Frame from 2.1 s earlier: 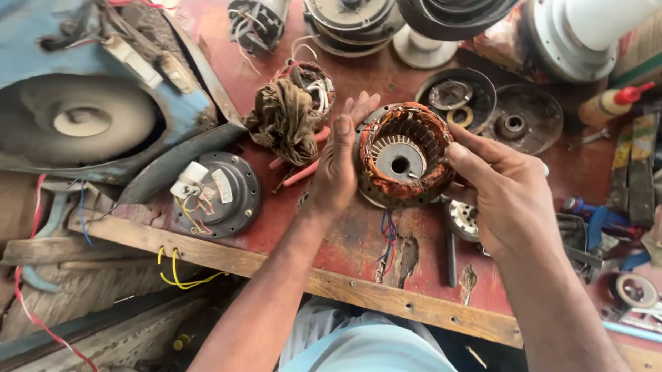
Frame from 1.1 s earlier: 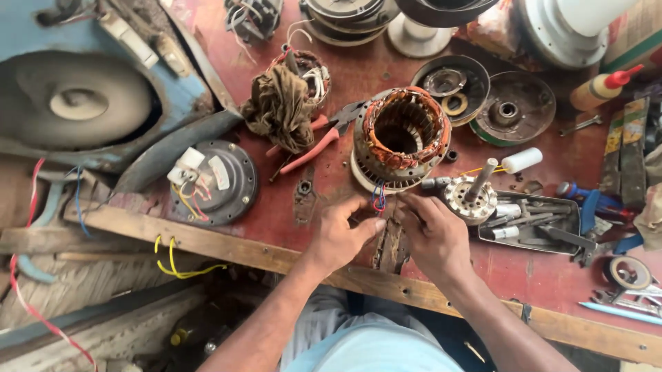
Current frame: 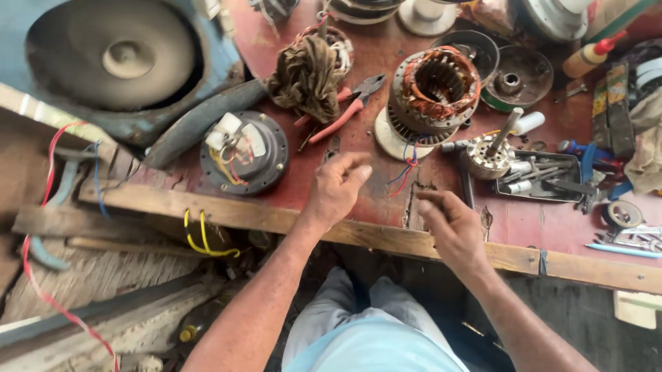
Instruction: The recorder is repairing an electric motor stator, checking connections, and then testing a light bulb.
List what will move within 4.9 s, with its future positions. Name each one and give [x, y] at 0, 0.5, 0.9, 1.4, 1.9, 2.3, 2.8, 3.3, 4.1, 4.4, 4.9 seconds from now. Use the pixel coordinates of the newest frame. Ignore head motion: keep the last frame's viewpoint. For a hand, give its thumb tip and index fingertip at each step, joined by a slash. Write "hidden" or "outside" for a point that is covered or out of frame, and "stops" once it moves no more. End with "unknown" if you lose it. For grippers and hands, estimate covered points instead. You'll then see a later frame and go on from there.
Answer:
yellow test lead wire pair: [207, 249] [207, 249] [207, 249] [207, 249] [207, 249] [207, 249] [212, 244] [217, 240] [388, 245] stops
left hand: [369, 169]/[369, 157] [414, 154]/[414, 156] [422, 163]/[429, 159] [418, 146]/[420, 146] [407, 170]/[398, 177] [386, 158]/[384, 176] [209, 208]/[205, 214] [197, 223]/[199, 224] [389, 183]/[389, 187] [393, 186]/[394, 190] [385, 167]/[384, 172]
right hand: [429, 203]/[422, 196] [431, 159]/[426, 170] [448, 166]/[454, 163] [425, 179]/[422, 172] [426, 179]/[424, 194] [398, 205]/[402, 225] [261, 235]/[262, 227] [202, 229]/[211, 235] [443, 204]/[434, 200] [444, 201]/[435, 197] [463, 201]/[453, 199]

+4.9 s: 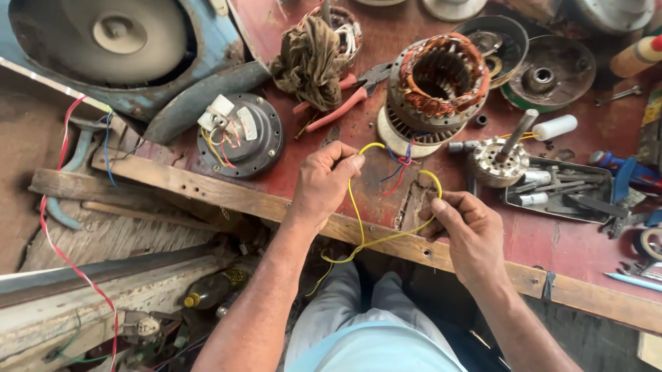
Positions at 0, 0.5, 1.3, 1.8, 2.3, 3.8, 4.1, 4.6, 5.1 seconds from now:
yellow test lead wire pair: [362, 243] [386, 252] [386, 247] [383, 246] [383, 249] [386, 252] [385, 249] [385, 250] [371, 249]
left hand: [360, 160]/[361, 165] [359, 179]/[359, 182] [352, 182]/[355, 185] [349, 183]/[352, 185] [348, 186]/[350, 188] [342, 187]/[345, 190] [341, 187]/[345, 188] [339, 185]/[341, 186] [335, 177]/[336, 180]
right hand: [441, 203]/[433, 200] [435, 197]/[431, 194] [410, 166]/[407, 169] [399, 159]/[396, 163] [402, 164]/[396, 170] [412, 159]/[409, 151] [411, 157]/[407, 154] [413, 156]/[406, 152] [399, 180]/[391, 174]

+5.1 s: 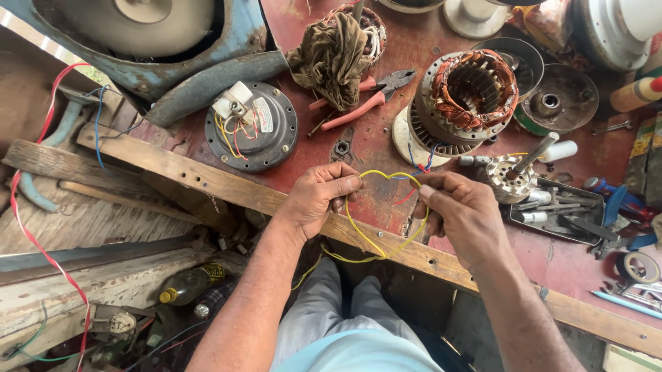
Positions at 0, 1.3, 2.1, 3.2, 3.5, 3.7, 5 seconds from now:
yellow test lead wire pair: [385, 255] [400, 257] [414, 262] [409, 266] [414, 264] [416, 267] [411, 261]
left hand: [356, 180]/[357, 182] [355, 181]/[357, 183] [375, 196]/[374, 203] [376, 206]/[375, 211] [368, 197]/[366, 203] [370, 189]/[371, 195] [368, 188]/[369, 193]
right hand: [425, 189]/[414, 182] [442, 162]/[434, 156] [496, 200]/[491, 192] [468, 188]/[462, 185] [501, 195]/[496, 190] [466, 176]/[463, 169] [452, 162]/[447, 160]

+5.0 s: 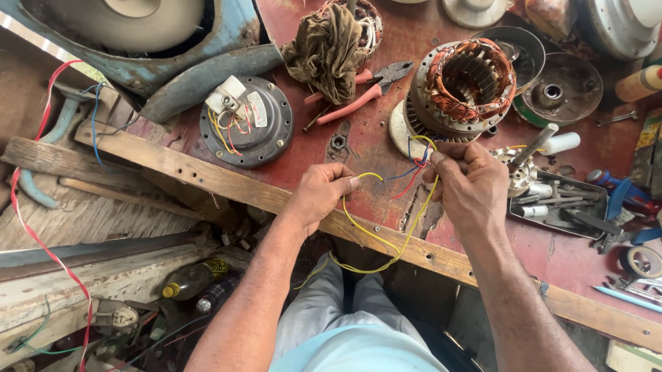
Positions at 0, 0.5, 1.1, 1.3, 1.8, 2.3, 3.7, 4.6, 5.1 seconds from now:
yellow test lead wire pair: [399, 254] [397, 254] [396, 253] [395, 255] [393, 256] [390, 255] [196, 236] [194, 206] [198, 206]
left hand: [358, 182]/[359, 187] [357, 183]/[358, 186] [357, 185]/[360, 187] [353, 187]/[356, 191] [351, 189]/[353, 192] [349, 187]/[352, 190] [148, 188]/[153, 191] [161, 173]/[159, 172] [366, 116]/[368, 103]
right hand: [438, 154]/[434, 153] [434, 155]/[431, 152] [437, 157]/[432, 154] [436, 157]/[431, 153] [432, 157]/[429, 157] [433, 158]/[429, 157] [192, 184]/[186, 168] [214, 202]/[220, 182] [484, 147]/[476, 137]

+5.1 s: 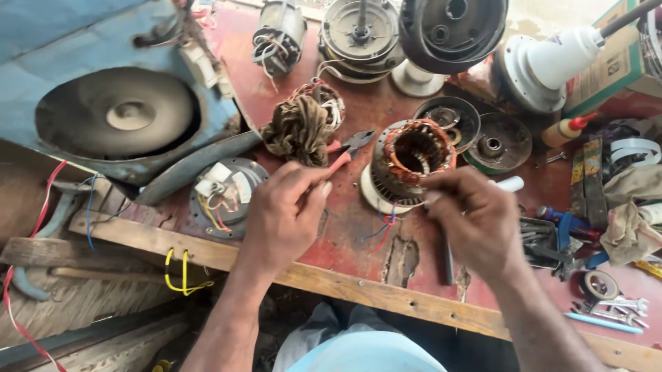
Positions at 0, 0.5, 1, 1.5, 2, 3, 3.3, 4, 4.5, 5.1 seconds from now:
copper-wound motor stator: [414, 158] [401, 162] [422, 129] [467, 65] [496, 90] [409, 159] [416, 171] [404, 176] [407, 178] [378, 182]
left hand: [324, 184]/[325, 172] [360, 123]/[372, 124] [363, 81]/[397, 56] outside/[447, 19] outside [386, 183]/[374, 86] [379, 189]/[369, 91] [363, 210]/[414, 126] [370, 211]/[397, 137] [368, 237]/[356, 177]
right hand: [428, 200]/[422, 191] [447, 114]/[430, 119] [570, 93]/[468, 81] outside/[553, 15] [611, 44]/[527, 42] [503, 126]/[424, 123] [482, 191]/[434, 129] [413, 226]/[427, 136] [424, 232]/[454, 149] [393, 230]/[418, 167]

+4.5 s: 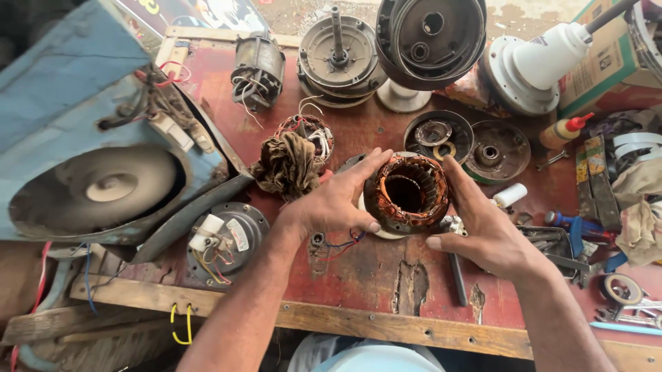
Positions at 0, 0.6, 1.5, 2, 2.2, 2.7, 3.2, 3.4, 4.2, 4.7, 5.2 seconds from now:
copper-wound motor stator: [407, 193] [377, 202] [377, 202] hidden hidden hidden hidden hidden hidden hidden hidden
left hand: [372, 233]/[390, 153] [374, 261]/[351, 203] outside outside outside outside outside outside outside outside outside
right hand: [431, 248]/[450, 158] [399, 251]/[415, 183] outside outside outside outside outside outside outside outside outside

